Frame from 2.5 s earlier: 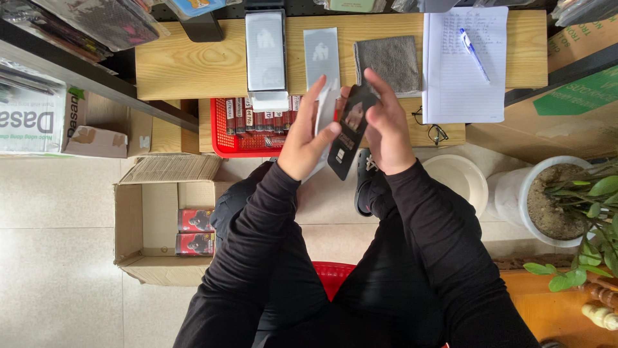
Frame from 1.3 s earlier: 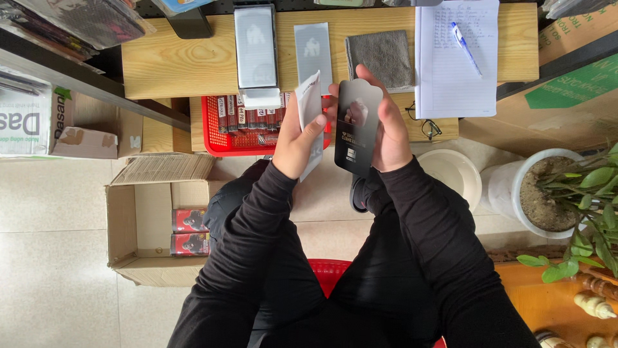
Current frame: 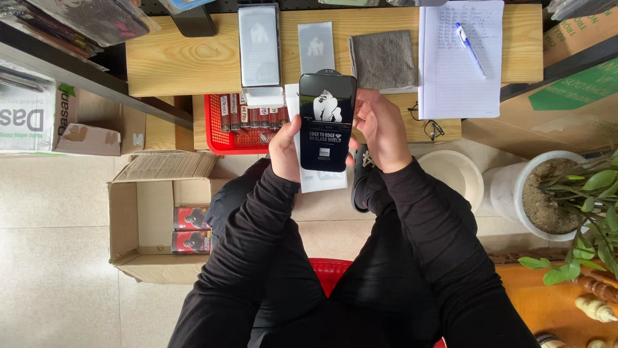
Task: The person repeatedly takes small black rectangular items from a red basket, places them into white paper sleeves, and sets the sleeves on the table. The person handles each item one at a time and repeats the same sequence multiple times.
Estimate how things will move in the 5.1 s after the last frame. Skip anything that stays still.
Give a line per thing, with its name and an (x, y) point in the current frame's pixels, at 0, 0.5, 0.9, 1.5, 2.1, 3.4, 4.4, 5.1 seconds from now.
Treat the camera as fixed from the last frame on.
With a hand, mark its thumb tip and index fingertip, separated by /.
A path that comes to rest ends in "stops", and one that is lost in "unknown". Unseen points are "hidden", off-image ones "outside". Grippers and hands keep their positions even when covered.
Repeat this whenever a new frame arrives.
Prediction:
black glass screen protector with gorilla logo: (326, 122) (328, 119) (351, 137) (393, 130) (387, 129) (383, 106) hidden hidden
white paper sleeve: (314, 155) (314, 156) (328, 162) (337, 141) (333, 149) (352, 172) (329, 150) (332, 144)
left hand: (295, 117)/(349, 124) (303, 117)/(347, 120) (327, 127)/(371, 138) (337, 123)/(344, 132) (339, 128)/(341, 128) (362, 150)/(368, 149) (333, 116)/(332, 124) (342, 130)/(336, 124)
right hand: (373, 95)/(342, 103) (376, 95)/(345, 104) (400, 121)/(370, 73) (427, 94)/(388, 68) (414, 97)/(382, 70) (424, 75)/(389, 53) (338, 136)/(335, 108) (345, 124)/(345, 112)

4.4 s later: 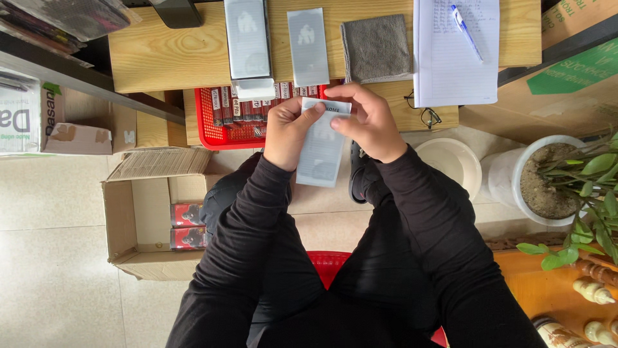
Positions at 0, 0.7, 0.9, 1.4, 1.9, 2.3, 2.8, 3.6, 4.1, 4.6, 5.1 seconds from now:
white paper sleeve: (323, 142) (325, 136) (325, 136) (297, 117) (329, 106) (340, 118) (260, 47) (249, 35) stops
white paper sleeve: (308, 47) (308, 47) (308, 47) (308, 47) (308, 47) (308, 47) (308, 47) (308, 47) (308, 47) (310, 49) (334, 84)
left hand: (325, 107)/(325, 115) (335, 121)/(329, 116) (335, 119)/(328, 113) (259, 73)/(275, 86) (311, 95)/(314, 114) (337, 114)/(326, 116) (255, 51)/(250, 49) (246, 57)/(240, 38) (319, 85)/(319, 103) (306, 85)/(301, 94) (327, 135)/(324, 128)
right hand: (331, 128)/(327, 98) (338, 115)/(338, 103) (336, 115)/(336, 100) (295, 168)/(299, 175) (324, 106)/(318, 127) (361, 80)/(351, 98) (372, 68)/(358, 86) (343, 90)/(337, 105) (351, 85)/(347, 95) (345, 92)/(344, 100) (320, 105)/(317, 105)

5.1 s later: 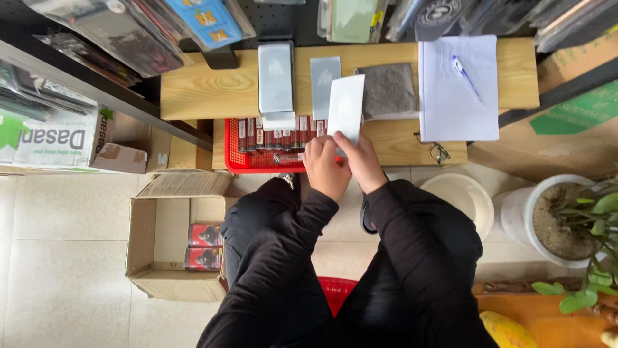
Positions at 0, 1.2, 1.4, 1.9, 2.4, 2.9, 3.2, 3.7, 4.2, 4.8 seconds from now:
black glass screen protector with gorilla logo: hidden (322, 100) (320, 98) (359, 133) (368, 135) (388, 131) (418, 124) (350, 167) (335, 160) (299, 136)
white paper sleeve: (345, 114) (318, 141) (317, 141) (342, 169) (354, 173) (362, 181) (362, 181) (340, 203) (325, 198) (288, 175)
left hand: (340, 161)/(337, 154) (306, 125)/(353, 137) (292, 131)/(348, 140) (329, 142)/(372, 168) (337, 147)/(379, 170) (345, 156)/(390, 182) (352, 161)/(391, 175) (333, 145)/(373, 158) (314, 137)/(349, 139) (271, 116)/(317, 113)
right hand: (334, 134)/(331, 134) (326, 167)/(325, 175) (324, 174)/(324, 176) (373, 129)/(373, 136) (372, 130)/(377, 137) (429, 101)/(394, 88) (483, 95)/(439, 79) (406, 111)/(362, 101) (361, 153)/(346, 115) (303, 225)/(282, 190)

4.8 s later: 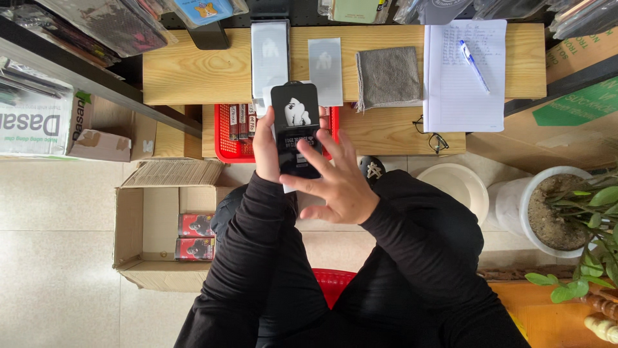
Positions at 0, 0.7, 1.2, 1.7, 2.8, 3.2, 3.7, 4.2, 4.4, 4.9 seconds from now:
black glass screen protector with gorilla logo: (297, 129) (328, 152) (319, 142) (320, 141) (305, 130) (338, 157) (340, 157) (330, 146) (325, 142) (284, 118)
white paper sleeve: (288, 174) (316, 198) (313, 193) (310, 194) (305, 185) (318, 203) (321, 203) (323, 198) (324, 195) (299, 171)
left hand: (266, 106)/(317, 103) (306, 132)/(330, 130) (293, 120)/(323, 117) (287, 113)/(322, 113) (276, 112)/(315, 109) (328, 134)/(354, 136) (325, 141)/(356, 133) (308, 127)/(345, 126) (298, 122)/(330, 117) (251, 104)/(306, 95)
right hand: (302, 225)/(279, 188) (350, 169)/(327, 131) (331, 192)/(314, 143) (321, 195)/(298, 161) (310, 208)/(286, 175) (357, 164)/(335, 119) (351, 160)/(342, 111) (358, 154)/(356, 100) (355, 152)/(349, 103) (328, 183)/(314, 141)

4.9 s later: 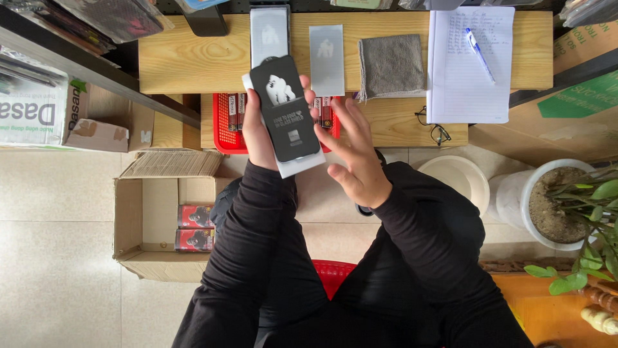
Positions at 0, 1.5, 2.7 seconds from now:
white paper sleeve: (299, 162) (299, 156) (332, 141)
left hand: (251, 93)/(307, 84) (244, 95)/(259, 70) (359, 156)/(353, 104)
right hand: (330, 175)/(315, 131) (332, 188)/(317, 148) (370, 156)/(348, 120)

